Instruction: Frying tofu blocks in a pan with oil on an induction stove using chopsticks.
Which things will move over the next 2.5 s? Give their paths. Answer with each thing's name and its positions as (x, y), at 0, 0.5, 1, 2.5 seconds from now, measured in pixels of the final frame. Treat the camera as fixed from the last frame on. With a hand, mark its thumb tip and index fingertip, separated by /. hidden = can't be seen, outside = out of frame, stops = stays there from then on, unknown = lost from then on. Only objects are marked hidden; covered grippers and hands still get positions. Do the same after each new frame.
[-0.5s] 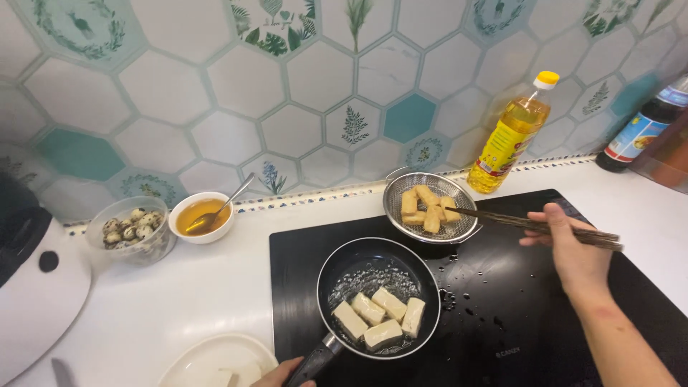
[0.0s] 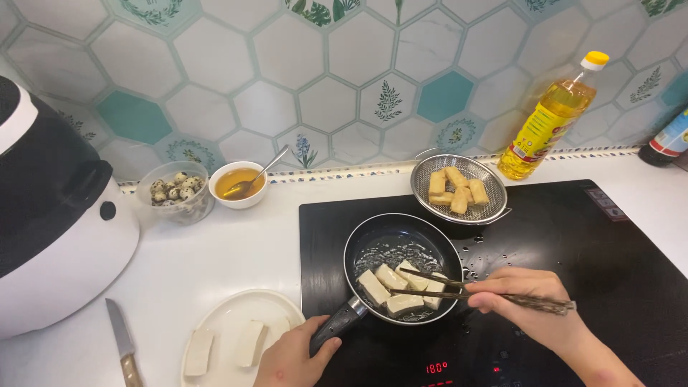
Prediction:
pair of dark wooden chopsticks: (486, 292) (484, 262) (476, 252) (492, 281)
left hand: (337, 341)/(326, 319) (253, 318)/(249, 312) (205, 355)/(194, 325) (288, 336)/(282, 305)
right hand: (477, 297)/(470, 284) (484, 248)/(466, 252) (486, 231)/(467, 241) (487, 273)/(479, 272)

